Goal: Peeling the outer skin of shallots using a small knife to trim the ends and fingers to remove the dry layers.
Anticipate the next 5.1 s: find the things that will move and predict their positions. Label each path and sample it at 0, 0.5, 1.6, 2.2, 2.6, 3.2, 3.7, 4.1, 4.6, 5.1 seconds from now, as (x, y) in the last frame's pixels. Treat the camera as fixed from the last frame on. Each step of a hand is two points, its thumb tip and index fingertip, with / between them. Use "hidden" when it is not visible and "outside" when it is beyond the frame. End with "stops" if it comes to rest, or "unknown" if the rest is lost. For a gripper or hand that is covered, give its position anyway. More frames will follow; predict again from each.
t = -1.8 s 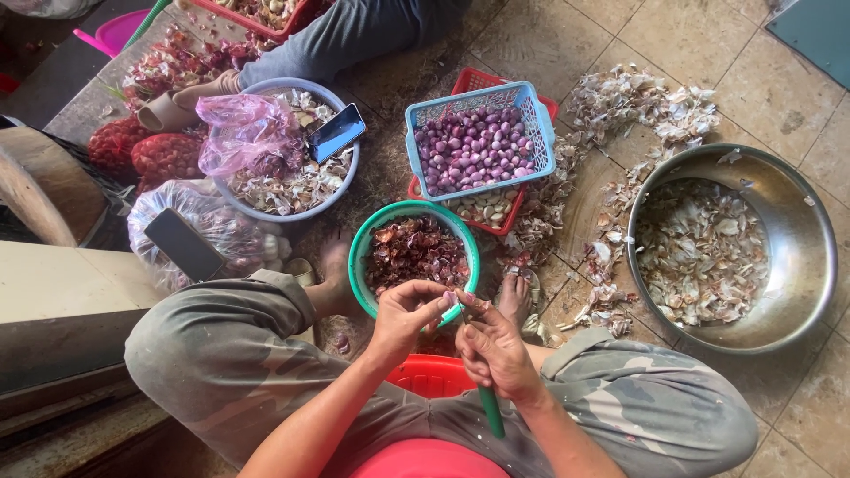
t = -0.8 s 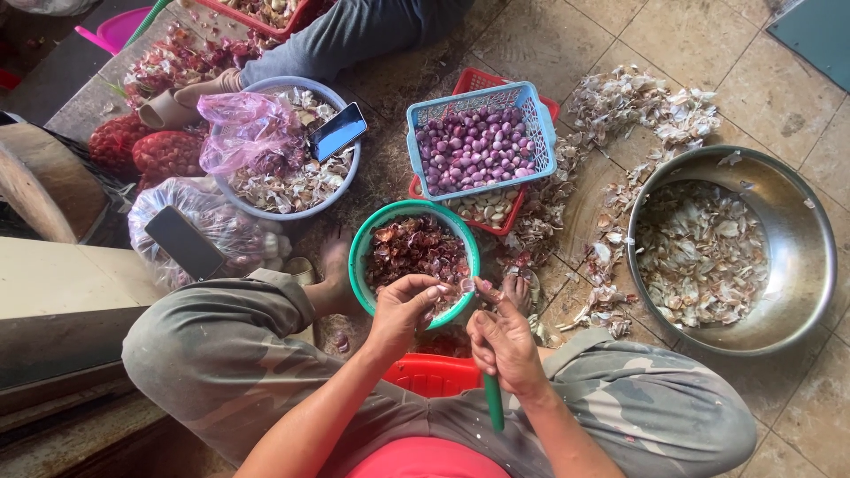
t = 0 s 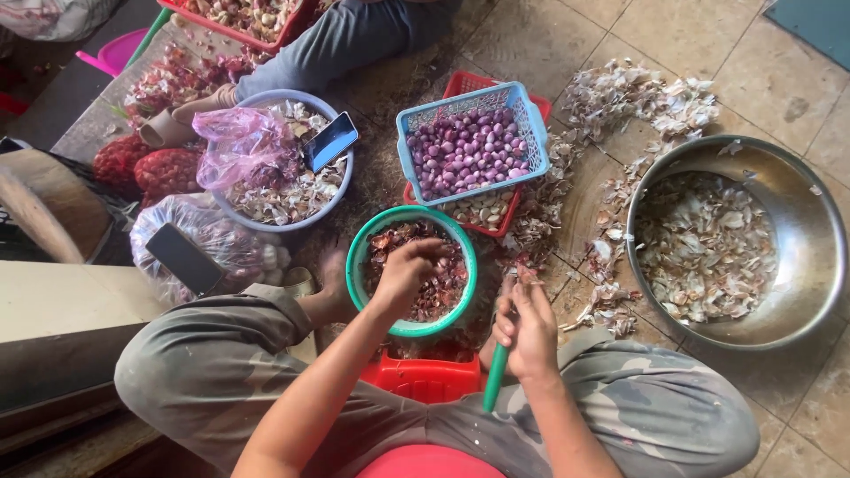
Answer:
small green-handled knife: (501, 352) (462, 389) (459, 391) (453, 395) (455, 396) (451, 397) (454, 395) stops
left hand: (430, 268)/(438, 241) (417, 317)/(413, 290) (425, 327)/(423, 312) (416, 313)/(418, 296) (415, 312)/(413, 291) (421, 318)/(412, 307) (422, 320)/(419, 309) (418, 309)/(422, 290) (413, 307)/(417, 289) (420, 315)/(420, 298)
right hand: (521, 283)/(519, 270) (442, 331)/(433, 292) (446, 325)/(435, 310) (435, 338)/(429, 295) (440, 329)/(447, 283) (434, 339)/(429, 305) (445, 328)/(433, 306) (446, 332)/(435, 306) (441, 337)/(458, 278) (431, 344)/(428, 301)

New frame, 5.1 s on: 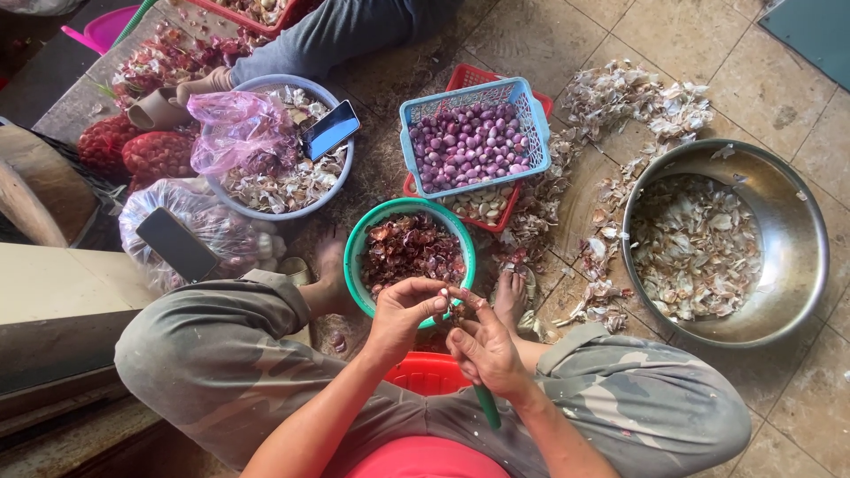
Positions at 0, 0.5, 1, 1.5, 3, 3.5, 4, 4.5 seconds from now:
small green-handled knife: (481, 386) (476, 382) (482, 378) (480, 387) (488, 378) (487, 368) (483, 380) (484, 383)
small purple shallot: (444, 295) (446, 294) (442, 294) (442, 295) (434, 273) (442, 285) stops
left hand: (442, 304)/(442, 287) (442, 303)/(444, 285) (438, 301)/(441, 282) (438, 304)/(437, 285) (424, 283)/(426, 270) (441, 282)/(443, 285) stops
right hand: (455, 333)/(451, 290) (458, 326)/(454, 290) (468, 320)/(468, 283) (454, 333)/(452, 288) (482, 319)/(483, 278) (480, 298)/(480, 271) (464, 312)/(454, 281) (459, 321)/(452, 285)

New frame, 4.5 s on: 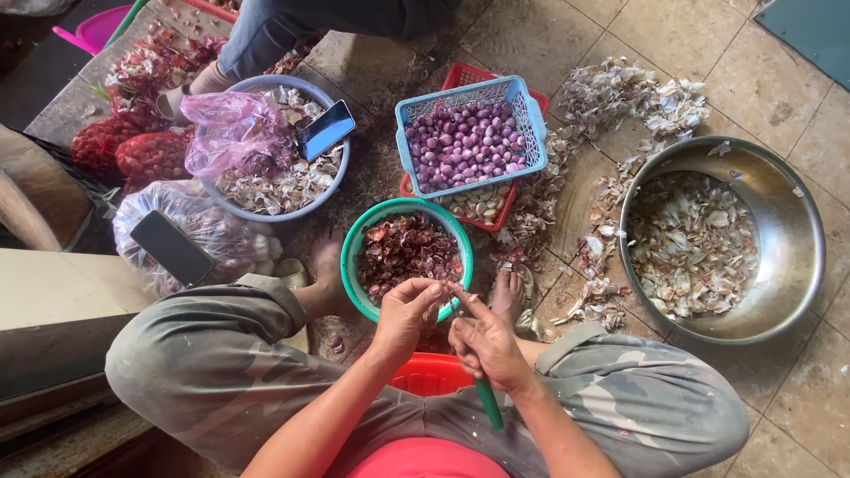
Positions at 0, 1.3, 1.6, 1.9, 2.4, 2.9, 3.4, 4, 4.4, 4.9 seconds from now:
small green-handled knife: (482, 382) (481, 381) (481, 382) (481, 380) (484, 377) (486, 378) (497, 351) (555, 300) (554, 319) (548, 319)
small purple shallot: (442, 288) (441, 288) (441, 288) (441, 290) (440, 292) (447, 294) (455, 183) hidden hidden hidden
left hand: (436, 286)/(437, 286) (437, 282)/(437, 288) (437, 283)/(436, 289) (436, 283)/(437, 288) (439, 290)/(436, 285) (443, 306)/(441, 289) (458, 179)/(459, 182) (496, 328)/(499, 316) (385, 290)/(382, 290) (394, 288)/(393, 283)
right hand: (457, 321)/(449, 285) (454, 323)/(450, 285) (458, 322)/(453, 283) (457, 321)/(453, 289) (470, 305)/(467, 275) (466, 313)/(459, 283) (511, 290)/(507, 274) (600, 260)/(609, 260) (596, 264)/(589, 257) (588, 264)/(576, 250)

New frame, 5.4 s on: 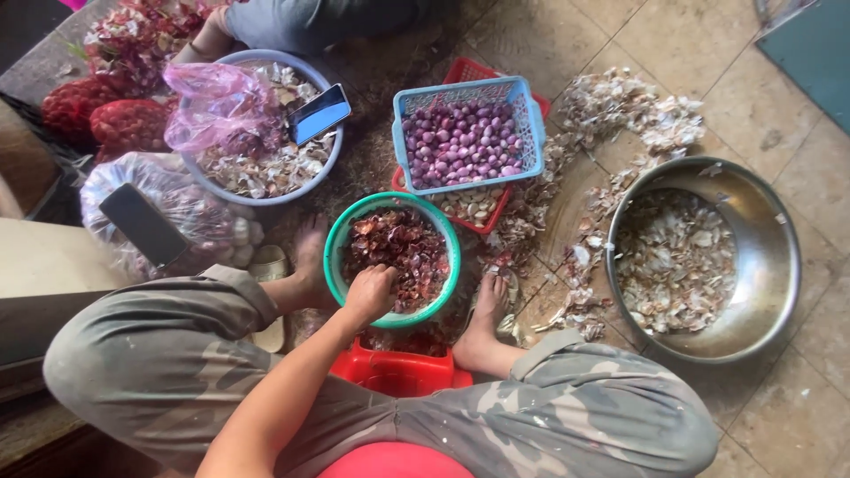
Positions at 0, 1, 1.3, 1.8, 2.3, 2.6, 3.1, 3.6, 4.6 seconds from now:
small green-handled knife: (524, 356) (488, 432) (442, 390) (439, 391) (437, 394) (436, 391) (441, 390) (460, 393) (452, 388)
small purple shallot: hidden (406, 281) (412, 294) (415, 303) (420, 305) (420, 306) (423, 296) (418, 292) (423, 303)
left hand: (391, 297)/(390, 288) (408, 291)/(410, 275) (413, 306)/(412, 281) (417, 315)/(409, 302) (422, 319)/(416, 307) (419, 320)/(413, 308) (423, 313)/(425, 287) (416, 305)/(418, 276) (424, 316)/(423, 298)
right hand: (491, 276)/(494, 277) (572, 410)/(555, 329) (437, 320)/(430, 282) (427, 334)/(421, 297) (431, 330)/(424, 301) (434, 326)/(429, 306) (444, 323)/(437, 302) (457, 328)/(461, 284) (451, 326)/(464, 285)

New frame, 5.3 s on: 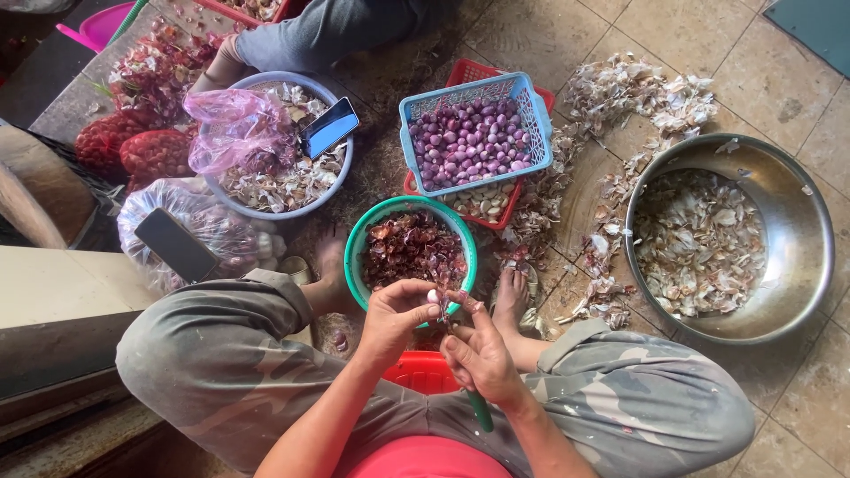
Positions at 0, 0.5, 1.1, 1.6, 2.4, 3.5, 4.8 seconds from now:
small green-handled knife: (473, 389) (473, 387) (476, 393) (471, 382) (473, 388) (470, 391) (495, 348)
left hand: (435, 311)/(433, 287) (439, 318)/(436, 300) (437, 317)/(436, 298) (434, 308)/(435, 288) (436, 307)/(436, 280) (444, 315)/(438, 301) (396, 290)/(391, 283)
right hand: (449, 339)/(449, 293) (454, 335)/(451, 297) (453, 341)/(449, 296) (464, 320)/(472, 275) (462, 326)/(457, 287) (458, 330)/(453, 295) (516, 283)/(515, 271)

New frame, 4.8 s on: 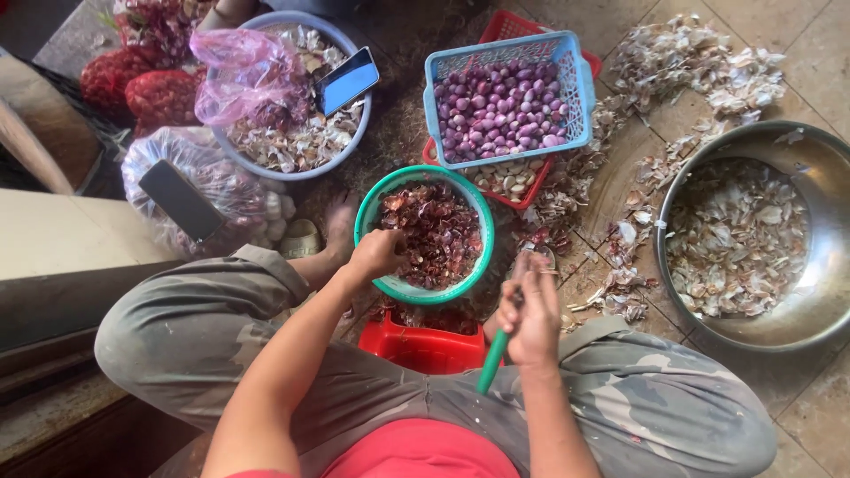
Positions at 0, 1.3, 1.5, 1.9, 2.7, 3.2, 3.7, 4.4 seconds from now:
small green-handled knife: (502, 336) (471, 376) (482, 362) (480, 377) (480, 377) (479, 387) stops
small purple shallot: hidden (450, 288) (439, 275) (444, 276) (451, 289) stops
left hand: (403, 261)/(398, 253) (450, 291)/(450, 283) (443, 287)/(442, 264) (441, 290)/(445, 265) (449, 301)/(455, 278) (444, 304)/(444, 281) (446, 307)/(448, 285) (443, 298)/(448, 279)
right hand: (532, 270)/(532, 257) (469, 304)/(459, 284) (491, 291)/(484, 266) (481, 312)/(482, 263) (484, 312)/(492, 260) (463, 333)/(457, 285) (456, 335)/(455, 283) (472, 323)/(466, 280)

